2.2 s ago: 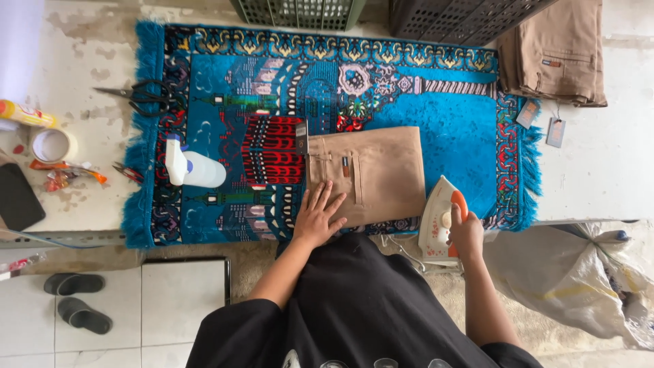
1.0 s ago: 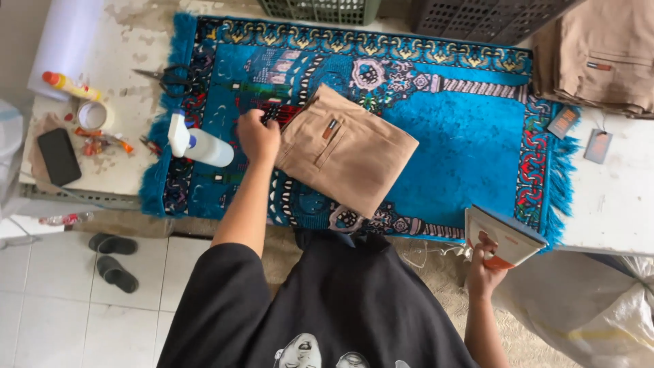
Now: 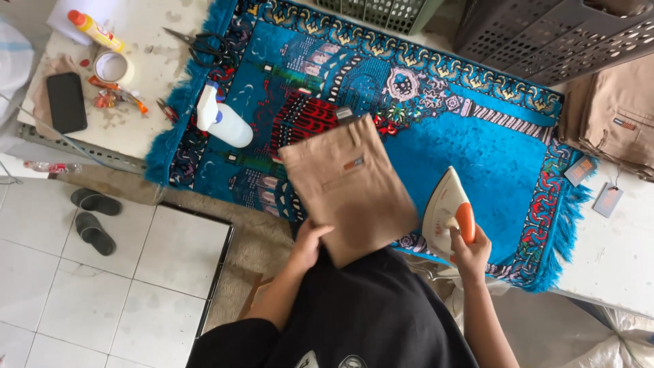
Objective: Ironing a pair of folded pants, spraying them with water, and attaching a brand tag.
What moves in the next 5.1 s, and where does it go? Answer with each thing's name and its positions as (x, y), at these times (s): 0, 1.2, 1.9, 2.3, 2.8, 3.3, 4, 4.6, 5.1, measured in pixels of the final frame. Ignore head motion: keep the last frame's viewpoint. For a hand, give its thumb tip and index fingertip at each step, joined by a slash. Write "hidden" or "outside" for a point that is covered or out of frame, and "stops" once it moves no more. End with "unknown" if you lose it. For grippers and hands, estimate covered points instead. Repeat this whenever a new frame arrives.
folded tan pants: (347, 190) (376, 138) (360, 146) stops
white iron with orange handle: (450, 217) (453, 221) (374, 190) (348, 183) (357, 192) (372, 202) (411, 193) (366, 200) (363, 207)
left hand: (339, 227)/(330, 212) (352, 155)/(351, 136) (328, 167)/(319, 171) (321, 179)/(316, 149) (326, 189)/(317, 152) (330, 212)/(323, 190) (339, 221)/(332, 211) (335, 216)/(332, 216) (329, 215)/(328, 214)
right hand: (457, 226)/(459, 230) (458, 236)/(457, 245) (376, 190)/(381, 195) (343, 177)/(359, 177) (351, 184)/(366, 184) (370, 199)/(384, 204) (412, 188)/(427, 194) (363, 198)/(379, 199) (359, 204)/(374, 208)

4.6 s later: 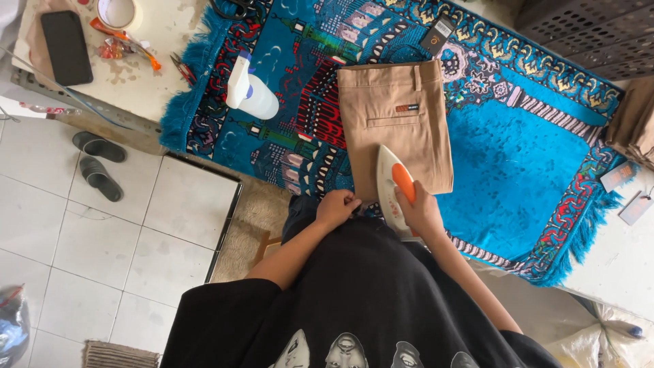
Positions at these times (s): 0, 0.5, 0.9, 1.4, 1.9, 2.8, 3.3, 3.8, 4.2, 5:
white iron with orange handle: (396, 190) (393, 198) (386, 182) (384, 171) (384, 170) (390, 197) (392, 202) (391, 200) (385, 171) (393, 194)
left hand: (361, 201)/(356, 200) (356, 202)/(353, 200) (359, 175)/(356, 145) stops
right hand: (395, 190)/(409, 190) (390, 197)/(404, 200) (382, 176)/(396, 179) (379, 170)/(395, 172) (379, 167)/(398, 168) (386, 195)/(404, 195) (392, 206)/(409, 196) (397, 207)/(408, 193) (391, 179)/(402, 169) (397, 203)/(410, 191)

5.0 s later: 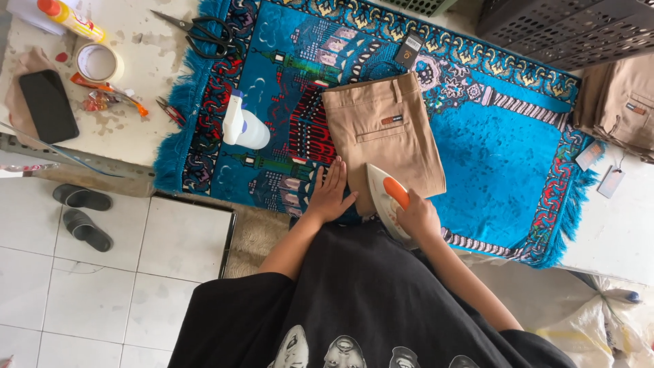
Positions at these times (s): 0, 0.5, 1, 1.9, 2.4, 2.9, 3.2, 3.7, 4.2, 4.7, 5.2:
white iron with orange handle: (392, 202) (391, 207) (387, 198) (383, 188) (389, 200) (399, 190) (388, 198) (429, 182) (431, 176) (423, 195) (425, 179)
right hand: (398, 210)/(408, 197) (396, 212)/(406, 197) (392, 201)/(399, 186) (389, 191)/(398, 180) (397, 204)/(403, 191) (402, 193)/(409, 179) (396, 202)/(403, 187) (435, 184)/(442, 173) (440, 180)/(446, 172) (428, 204)/(437, 190) (430, 183)/(437, 169)

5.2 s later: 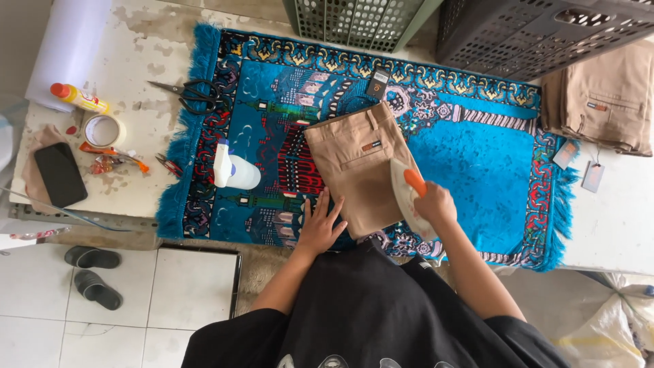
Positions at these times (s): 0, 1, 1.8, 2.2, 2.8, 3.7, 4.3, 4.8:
white iron with orange handle: (412, 196) (407, 161) (415, 185) (413, 180) (415, 179) (412, 173) (420, 218) (436, 208)
left hand: (347, 221)/(343, 195) (345, 221)/(344, 195) (347, 214)/(342, 193) (367, 220)/(354, 190) (362, 222)/(359, 198) stops
right hand: (417, 200)/(422, 186) (414, 158)/(418, 147) (423, 186)/(426, 174) (423, 181)/(426, 171) (423, 181)/(427, 170) (421, 171)/(426, 164) (425, 225)/(434, 213) (441, 214)/(449, 202)

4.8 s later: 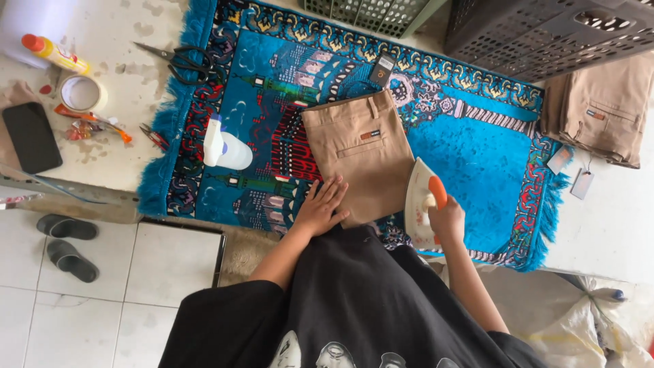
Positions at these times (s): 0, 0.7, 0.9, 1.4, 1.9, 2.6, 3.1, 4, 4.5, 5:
white iron with orange handle: (426, 203) (447, 213) (425, 205) (403, 194) (415, 191) (413, 193) (402, 196) (397, 209) (394, 214) (392, 211)
left hand: (349, 215)/(348, 184) (350, 217)/(352, 186) (356, 231)/(366, 204) (347, 235)/(358, 208) (339, 229)/(331, 204) (348, 230)/(342, 230) (346, 231)/(341, 233) (346, 231)/(340, 229) stops
right hand: (431, 210)/(440, 199) (454, 214)/(464, 206) (422, 207)/(439, 202) (405, 197)/(415, 183) (418, 194)/(424, 183) (417, 198)/(423, 187) (413, 202)/(415, 191) (401, 220)/(407, 212) stops

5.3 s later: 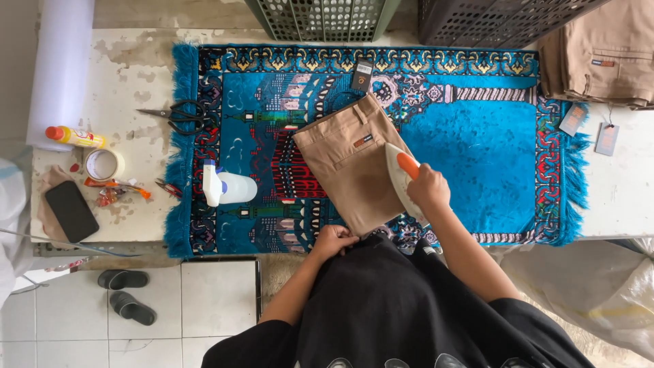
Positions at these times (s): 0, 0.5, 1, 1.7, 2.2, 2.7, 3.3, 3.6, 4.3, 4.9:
white iron with orange handle: (407, 179) (405, 189) (399, 213) (392, 198) (396, 202) (394, 199) (393, 211) (392, 205) (400, 217) (402, 219)
right hand: (414, 185)/(420, 177) (414, 193)/(419, 186) (407, 222)/(413, 211) (398, 203)/(403, 192) (405, 207)/(410, 200) (402, 204)/(405, 191) (403, 219)/(407, 208) (401, 212)/(404, 202) (409, 227)/(413, 214) (410, 228)/(414, 214)

